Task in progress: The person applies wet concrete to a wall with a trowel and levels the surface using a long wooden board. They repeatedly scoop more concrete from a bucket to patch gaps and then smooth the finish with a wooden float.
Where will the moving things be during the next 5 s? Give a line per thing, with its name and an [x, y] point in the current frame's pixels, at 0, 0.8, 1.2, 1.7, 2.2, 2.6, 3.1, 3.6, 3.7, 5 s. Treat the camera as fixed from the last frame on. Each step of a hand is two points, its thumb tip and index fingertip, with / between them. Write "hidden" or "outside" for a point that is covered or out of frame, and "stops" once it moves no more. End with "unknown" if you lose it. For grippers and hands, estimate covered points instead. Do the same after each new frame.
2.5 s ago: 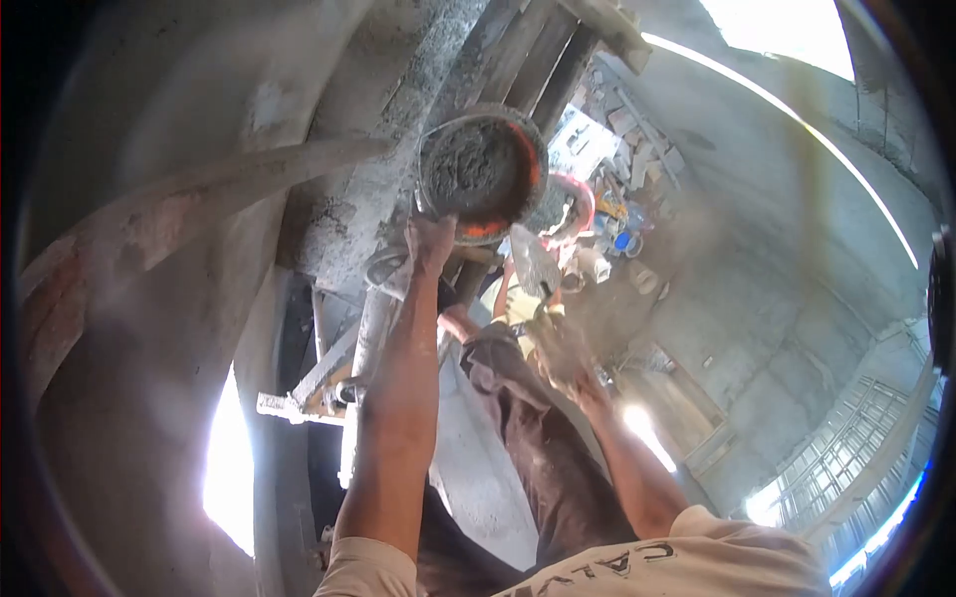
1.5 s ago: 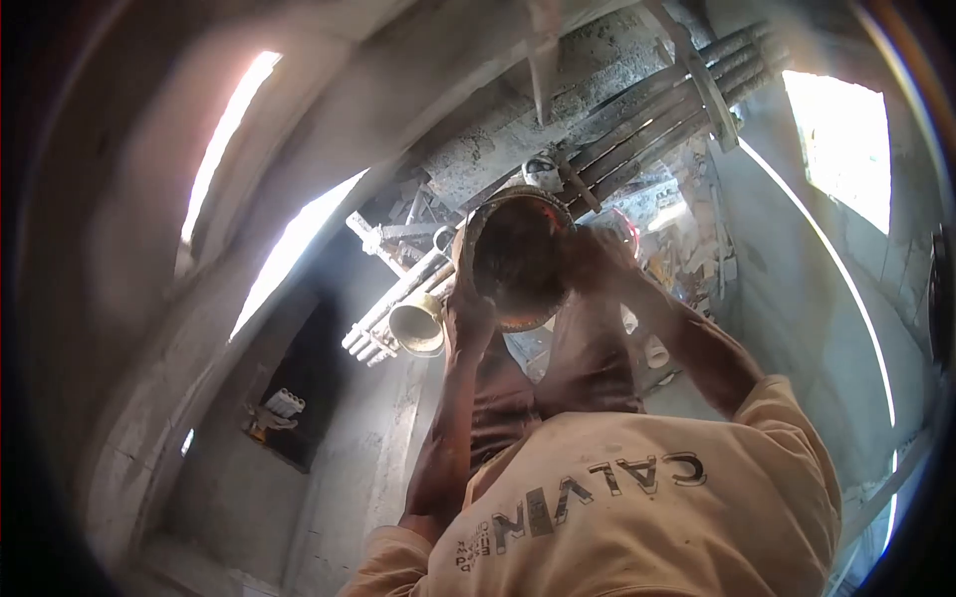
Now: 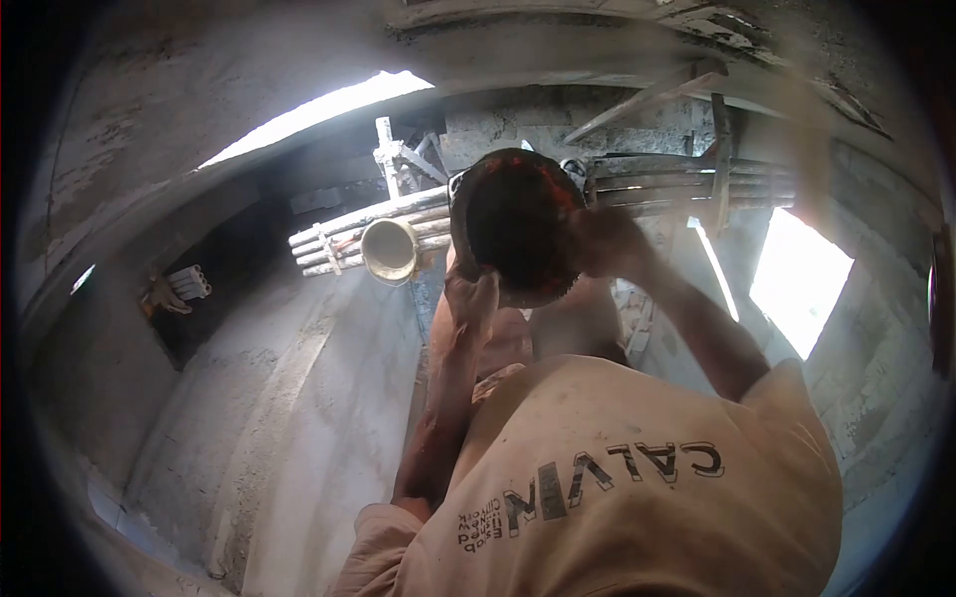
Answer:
orange bucket of wet concrete: [518, 227] [509, 213] [447, 241] [411, 272] [375, 332] [356, 307] [354, 299] [348, 314] [343, 326] [514, 179]
metal trowel: [553, 239] [546, 233] [486, 230] [403, 199] [384, 249] [390, 242] [368, 279] [393, 232] [410, 220] [501, 123]
left hand: [490, 270]/[490, 252] [477, 257]/[475, 240] [450, 286]/[445, 272] [431, 303]/[425, 300] [389, 357]/[390, 358] [360, 326]/[356, 327] [356, 318]/[353, 320] [357, 333]/[357, 335] [356, 340]/[358, 342] [505, 248]/[488, 215]
right hand: [567, 247]/[582, 242] [555, 247]/[552, 238] [493, 238]/[502, 226] [401, 206]/[410, 196] [393, 248]/[406, 244] [395, 244]/[408, 240] [375, 278]/[387, 275] [402, 234]/[418, 232] [418, 223]/[434, 222] [554, 152]/[564, 144]

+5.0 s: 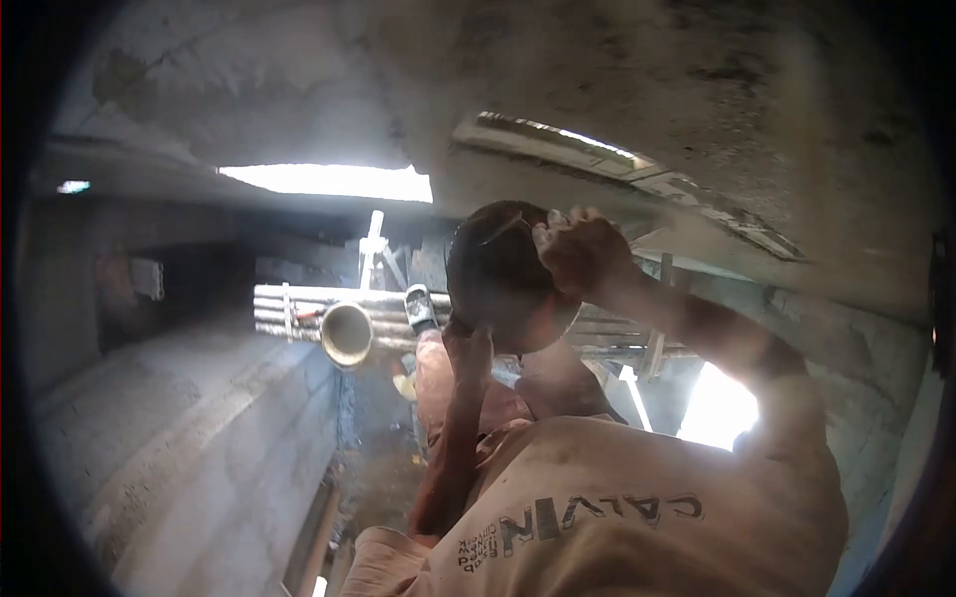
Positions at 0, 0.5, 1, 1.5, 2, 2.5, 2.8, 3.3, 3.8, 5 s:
orange bucket of wet concrete: [508, 276] [547, 317] [550, 298] [590, 305] [589, 319] [589, 327] [593, 328] [601, 317] [590, 320] [574, 308]
metal trowel: [523, 227] [565, 242] [602, 257] [633, 270] hidden hidden hidden hidden hidden hidden
left hand: [488, 326]/[481, 299] [517, 360]/[516, 334] [512, 350]/[507, 324] [554, 347]/[542, 316] [559, 366]/[553, 330] [554, 367]/[550, 328] [561, 361]/[558, 321] [562, 351]/[559, 313] [554, 346]/[552, 316] [536, 347]/[530, 310]
right hand: [550, 253]/[558, 250] [579, 358]/[592, 363] [595, 358]/[605, 358] [634, 304]/[638, 303] [621, 360]/[630, 358] [639, 342]/[644, 341] [634, 338]/[638, 343] [607, 323]/[610, 322] [597, 323]/[604, 321] [615, 326]/[621, 313]

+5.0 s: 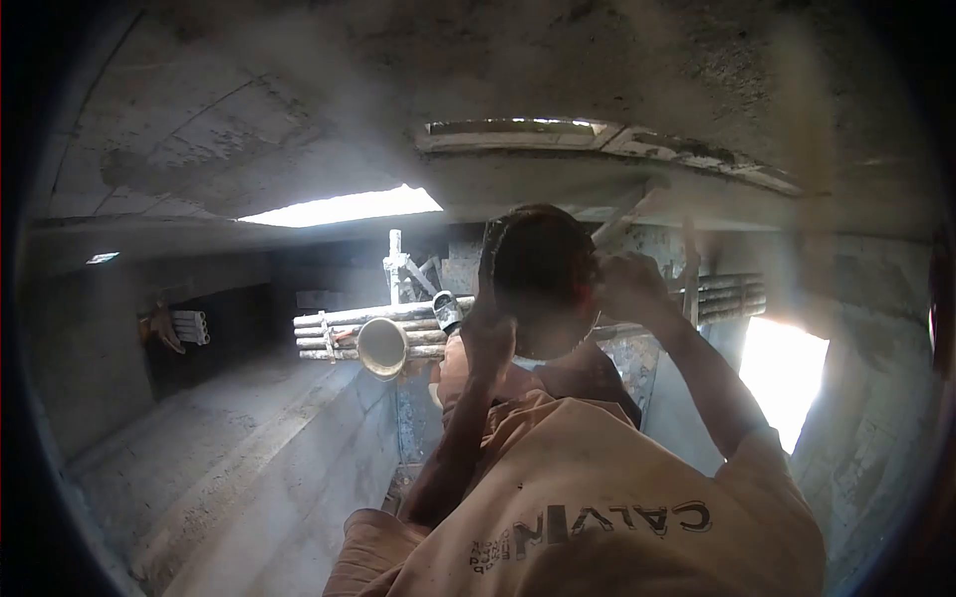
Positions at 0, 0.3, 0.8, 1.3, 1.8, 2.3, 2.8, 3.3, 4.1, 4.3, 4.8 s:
orange bucket of wet concrete: [541, 279] [541, 283] [508, 298] [540, 290] [676, 271] [743, 266] [691, 286] [586, 339] [524, 361] [519, 351] [524, 333]
metal trowel: hidden hidden [695, 283] [719, 307] [718, 268] [753, 268] [766, 196] [741, 186] [708, 175] [719, 185] [686, 163]
left hand: [508, 322]/[499, 289] [510, 330]/[509, 320] [493, 355]/[485, 334] [522, 332]/[511, 313] [661, 309]/[654, 289] [735, 298]/[727, 276] [683, 325]/[673, 311] [588, 382]/[563, 368] [524, 403]/[502, 393] [517, 398]/[495, 385] [519, 382]/[498, 365]
right hand: [588, 290]/[595, 277] [593, 330]/[596, 314] [695, 313]/[694, 315] [717, 345]/[713, 348] [724, 289]/[723, 278] [763, 277]/[764, 271] [766, 231]/[770, 223] [723, 212]/[725, 212] [699, 208]/[701, 214] [709, 223]/[711, 217] [692, 195]/[691, 182]

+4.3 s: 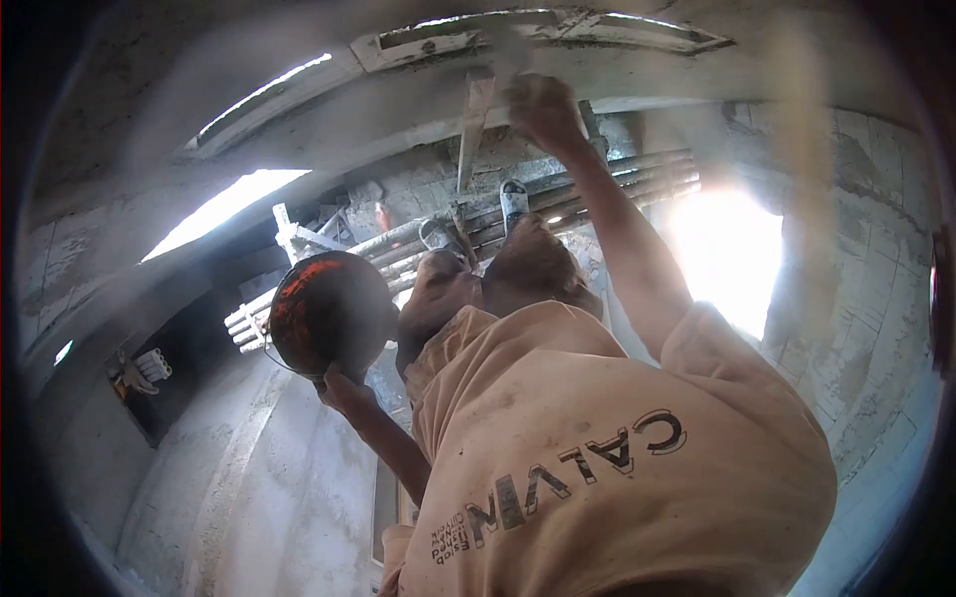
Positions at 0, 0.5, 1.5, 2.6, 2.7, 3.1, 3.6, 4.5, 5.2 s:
orange bucket of wet concrete: [332, 313] [328, 295] [339, 331] [333, 311] [331, 310] [339, 302] [370, 273] [475, 197] [491, 197]
metal trowel: [508, 54] [457, 45] [580, 34] [418, 99] [408, 106] [412, 100] [523, 81] [599, 77] [643, 74]
left hand: [335, 363]/[321, 352] [331, 348]/[313, 334] [349, 379]/[349, 365] [328, 360]/[331, 350] [334, 359]/[333, 352] [353, 355]/[337, 346] [374, 333]/[361, 317] [469, 247]/[449, 231] [496, 254]/[480, 239]
right hand: [502, 105]/[512, 97] [478, 79]/[474, 64] [610, 64]/[601, 44] [431, 118]/[436, 133] [424, 126]/[429, 141] [427, 118]/[432, 133] [536, 97]/[532, 115] [611, 101]/[607, 112] [635, 105]/[635, 105]

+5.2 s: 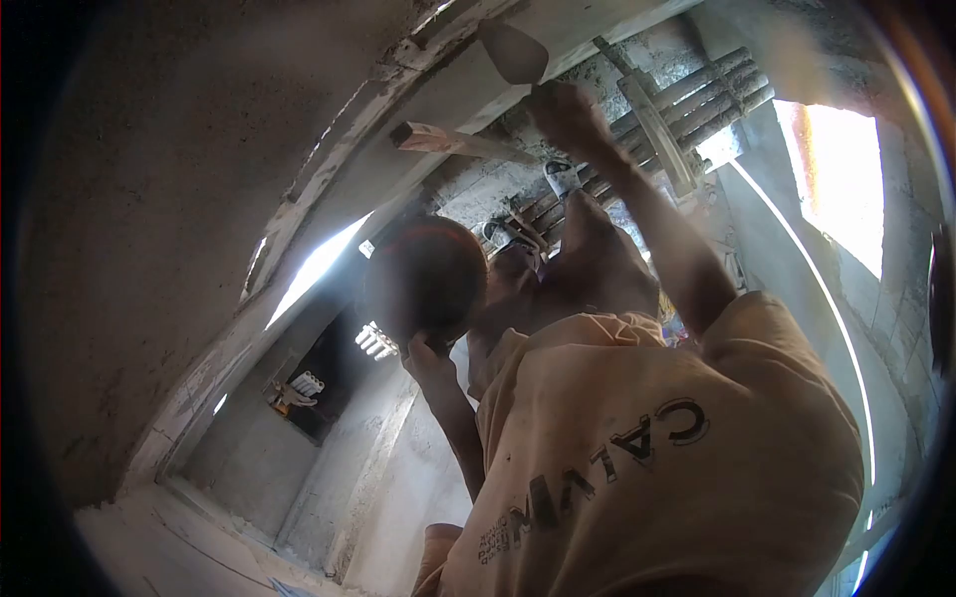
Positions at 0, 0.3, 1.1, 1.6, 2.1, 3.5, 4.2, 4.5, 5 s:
orange bucket of wet concrete: [426, 281] [416, 281] [352, 308] [362, 306] [367, 306] [378, 312] [387, 299] [400, 290] [422, 267]
metal trowel: [517, 57] [491, 84] [410, 155] [432, 112] [375, 172] [364, 203] [406, 147] [487, 75] outside
left hand: [441, 331]/[422, 325] [420, 339]/[407, 328] [351, 353]/[345, 344] [360, 355]/[356, 345] [356, 344]/[351, 333] [365, 352]/[359, 344] [376, 353]/[371, 341] [388, 344]/[384, 332] [408, 332]/[402, 315]
right hand: [524, 109]/[531, 103] [484, 138]/[493, 136] [411, 205]/[421, 201] [418, 174]/[427, 174] [372, 229]/[382, 221] [371, 246]/[372, 232] [412, 197]/[419, 181] [473, 148]/[481, 140] [626, 17]/[624, 13]

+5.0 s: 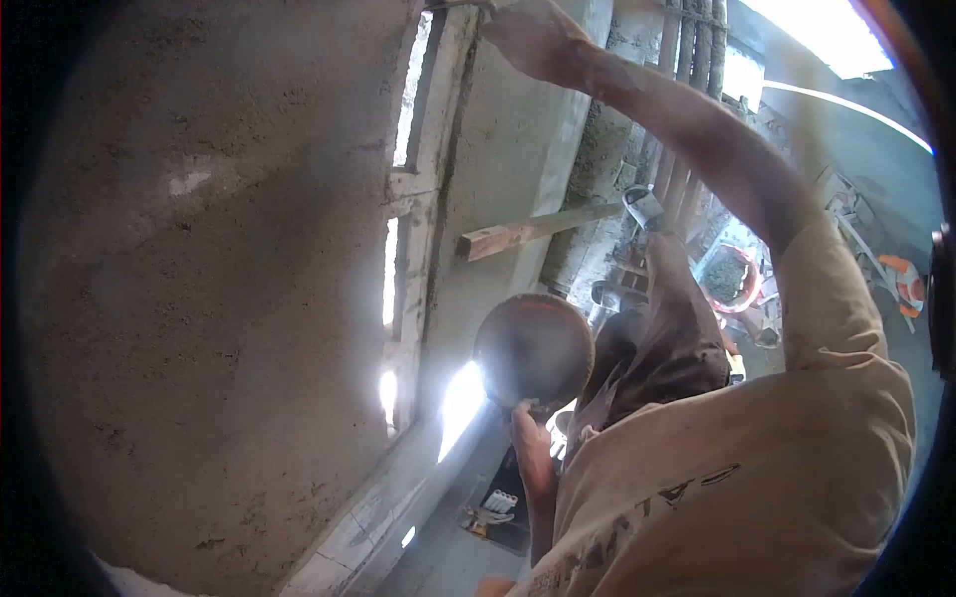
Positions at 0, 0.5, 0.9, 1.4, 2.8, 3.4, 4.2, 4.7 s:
orange bucket of wet concrete: [533, 354] [551, 338] [552, 346] [538, 347] [501, 395] [514, 387] [535, 363] [539, 356]
metal trowel: [466, 4] [454, 19] [447, 93] [438, 177] [415, 249] [467, 165] [514, 12] [496, 60]
left hand: [542, 419]/[530, 404] [547, 390]/[538, 382] [553, 399]/[543, 391] [539, 402]/[528, 392] [513, 443]/[510, 432] [513, 442]/[508, 430] [536, 420]/[530, 407] [533, 403]/[520, 392]
right hand: [505, 38]/[501, 36] [478, 49]/[486, 49] [487, 127]/[485, 127] [478, 240]/[488, 237] [407, 305]/[412, 294] [449, 223]/[467, 210] [547, 55]/[549, 60] [536, 102]/[538, 98]

